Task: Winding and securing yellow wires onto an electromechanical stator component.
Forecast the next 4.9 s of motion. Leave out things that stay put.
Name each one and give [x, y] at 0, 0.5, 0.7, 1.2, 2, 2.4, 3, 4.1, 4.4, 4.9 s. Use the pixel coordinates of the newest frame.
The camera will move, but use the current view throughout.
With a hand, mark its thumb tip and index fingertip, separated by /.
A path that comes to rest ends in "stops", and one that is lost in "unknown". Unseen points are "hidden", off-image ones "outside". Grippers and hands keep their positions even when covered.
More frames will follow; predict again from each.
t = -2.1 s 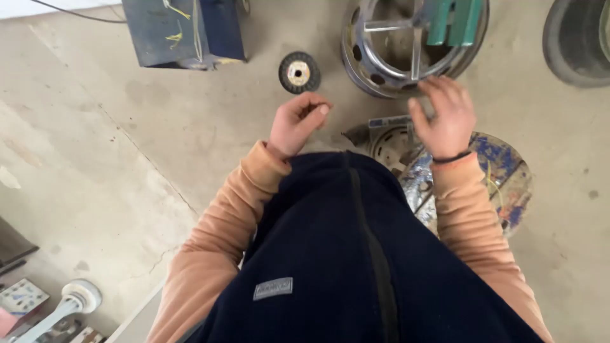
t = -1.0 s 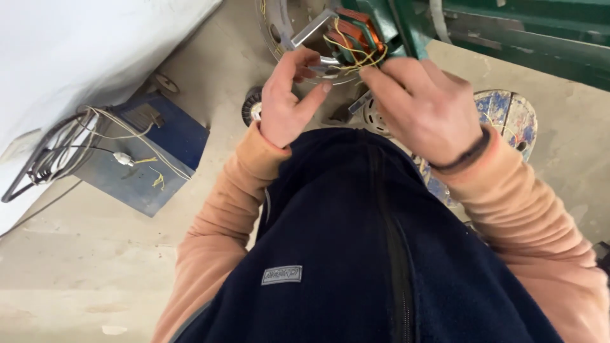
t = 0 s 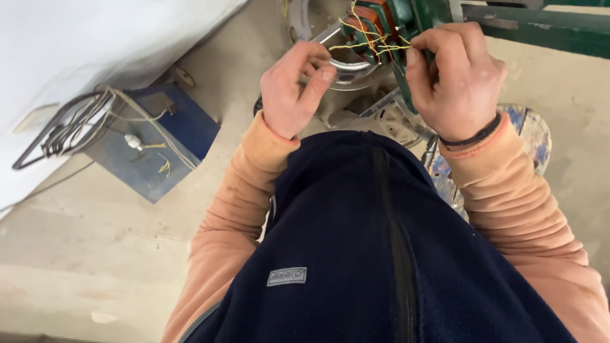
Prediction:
yellow tie wire: [372, 45] [403, 62] [406, 74] [421, 71] [406, 67] [413, 69] [411, 64] [424, 68] [416, 66] [416, 64]
left hand: [334, 66]/[329, 56] [369, 86]/[370, 84] [388, 93]/[390, 96] [400, 88]/[410, 81] [394, 94]/[411, 84] [389, 92]/[411, 85] [389, 80]/[407, 66] [391, 78]/[410, 70] [368, 88]/[382, 81] [363, 77]/[373, 72]
right hand: [411, 47]/[418, 44] [430, 51]/[438, 46] [423, 66]/[431, 64] [431, 93]/[443, 65] [427, 85]/[435, 72] [429, 83]/[429, 63] [414, 77]/[420, 63] [444, 74]/[454, 70] [481, 62]/[481, 72] [488, 67]/[487, 69]

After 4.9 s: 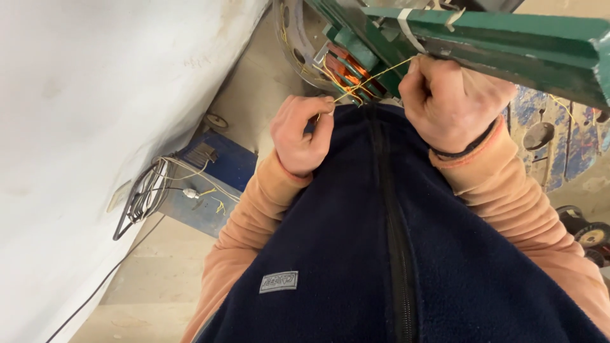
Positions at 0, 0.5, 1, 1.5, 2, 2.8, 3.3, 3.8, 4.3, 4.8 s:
green coil-winding frame with copper coils: [372, 30] [372, 30] [372, 30] [372, 30] [372, 30] [372, 30] [372, 30] [372, 30] [358, 46] [289, 64]
yellow tie wire: [360, 86] [371, 74] [381, 95] [360, 93] [358, 90] [358, 92] [358, 92] [353, 83] [351, 92] hidden
left hand: [324, 107]/[325, 104] [356, 89]/[352, 76] [370, 101]/[370, 84] [360, 111]/[360, 104] [352, 105]/[351, 97] [347, 107]/[358, 109] [328, 125]/[337, 115] [320, 111]/[331, 100] [316, 111]/[310, 94] [349, 139]/[352, 111]
right hand: [431, 68]/[425, 74] [406, 59]/[411, 72] [385, 107]/[396, 107] [375, 102]/[364, 79] [365, 100]/[366, 92] [367, 101]/[369, 92] [405, 67]/[413, 81] [407, 59]/[415, 74] [439, 118]/[462, 103] [465, 118]/[443, 89]

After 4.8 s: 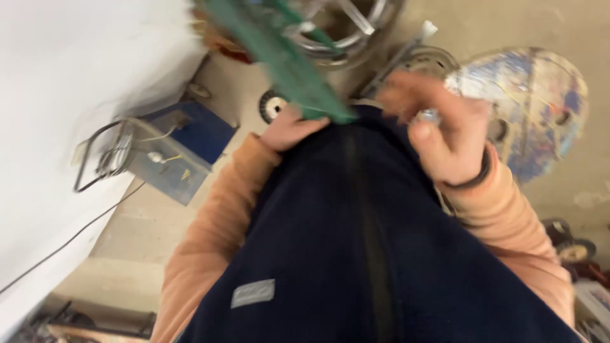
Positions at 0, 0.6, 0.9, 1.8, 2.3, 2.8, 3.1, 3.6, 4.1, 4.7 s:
green coil-winding frame with copper coils: [262, 43] [259, 25] [259, 25] [278, 37] [272, 50] [346, 17] stops
yellow tie wire: [539, 103] hidden hidden hidden [588, 86] [304, 188] [223, 158] [210, 140] [201, 143] [206, 144]
right hand: [417, 112]/[401, 78] [508, 141]/[513, 136] [525, 135]/[529, 128] unknown

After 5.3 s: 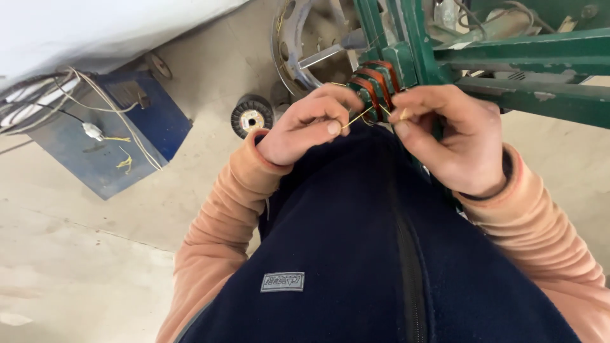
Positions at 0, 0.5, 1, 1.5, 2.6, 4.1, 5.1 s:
yellow tie wire: [370, 110] [391, 108] [369, 120] [370, 106] [388, 100] [366, 127] [366, 113]
left hand: [337, 126]/[345, 130] [365, 135]/[373, 121] [361, 130]/[366, 125] [357, 120]/[363, 112] [359, 127]/[359, 123] [363, 131]/[366, 124] [356, 106]/[361, 112]
right hand: [401, 118]/[404, 97] [390, 138]/[385, 132] [387, 124]/[378, 104] [376, 110]/[383, 108] [418, 97]/[443, 117] [376, 127]/[372, 106] [374, 106]/[370, 91]

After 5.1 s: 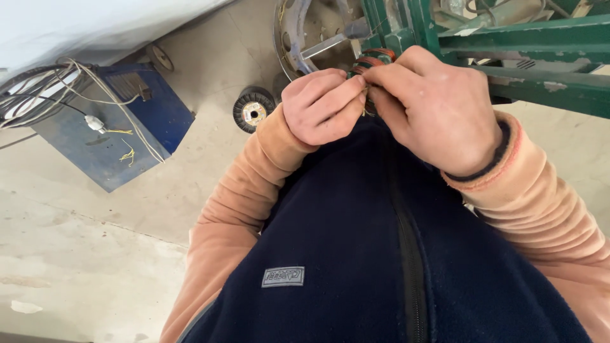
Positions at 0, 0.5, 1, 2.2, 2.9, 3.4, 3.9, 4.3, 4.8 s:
green coil-winding frame with copper coils: [419, 40] [419, 40] [413, 60] [428, 35] stops
yellow tie wire: [366, 95] [380, 88] [401, 45] stops
yellow tie wire: hidden hidden hidden hidden [394, 145] [393, 150] [400, 145] [411, 152] [435, 158]
left hand: [356, 88]/[360, 95] [345, 94]/[342, 92] [330, 127]/[327, 114] [374, 161]/[369, 159] [395, 139]/[396, 143] [396, 143]/[394, 150] [399, 141]/[400, 147] [411, 147]/[411, 152] [435, 161]/[433, 156]
right hand: [375, 89]/[371, 71] [433, 83]/[438, 99] [481, 162]/[490, 153] [436, 154]/[439, 157] [471, 182]/[471, 169] unknown

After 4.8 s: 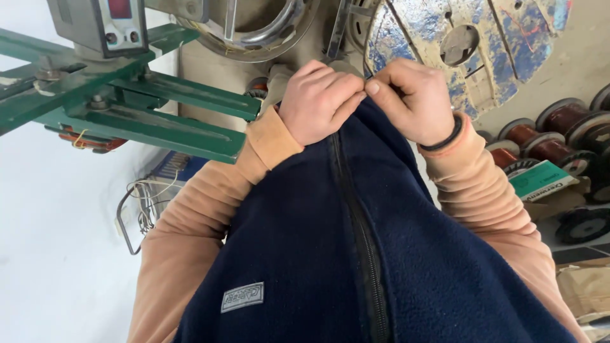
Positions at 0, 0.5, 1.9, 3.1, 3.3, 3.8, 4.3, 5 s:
yellow tie wire: [365, 86] [364, 88] [358, 86] [371, 85] [364, 92] [360, 93] [379, 76] [358, 92]
left hand: [362, 95]/[355, 92] [355, 87]/[351, 96] [352, 82]/[350, 95] [357, 93]/[365, 81] [357, 95]/[359, 90] [352, 91]/[352, 86] [362, 121]/[358, 116] [354, 96]/[356, 76]
right hand: [369, 85]/[378, 88] [374, 87]/[377, 70] [367, 76]/[365, 95] [366, 96]/[375, 92] [366, 99]/[371, 94] [369, 98]/[371, 93] [393, 57]/[388, 58] [376, 86]/[378, 85]

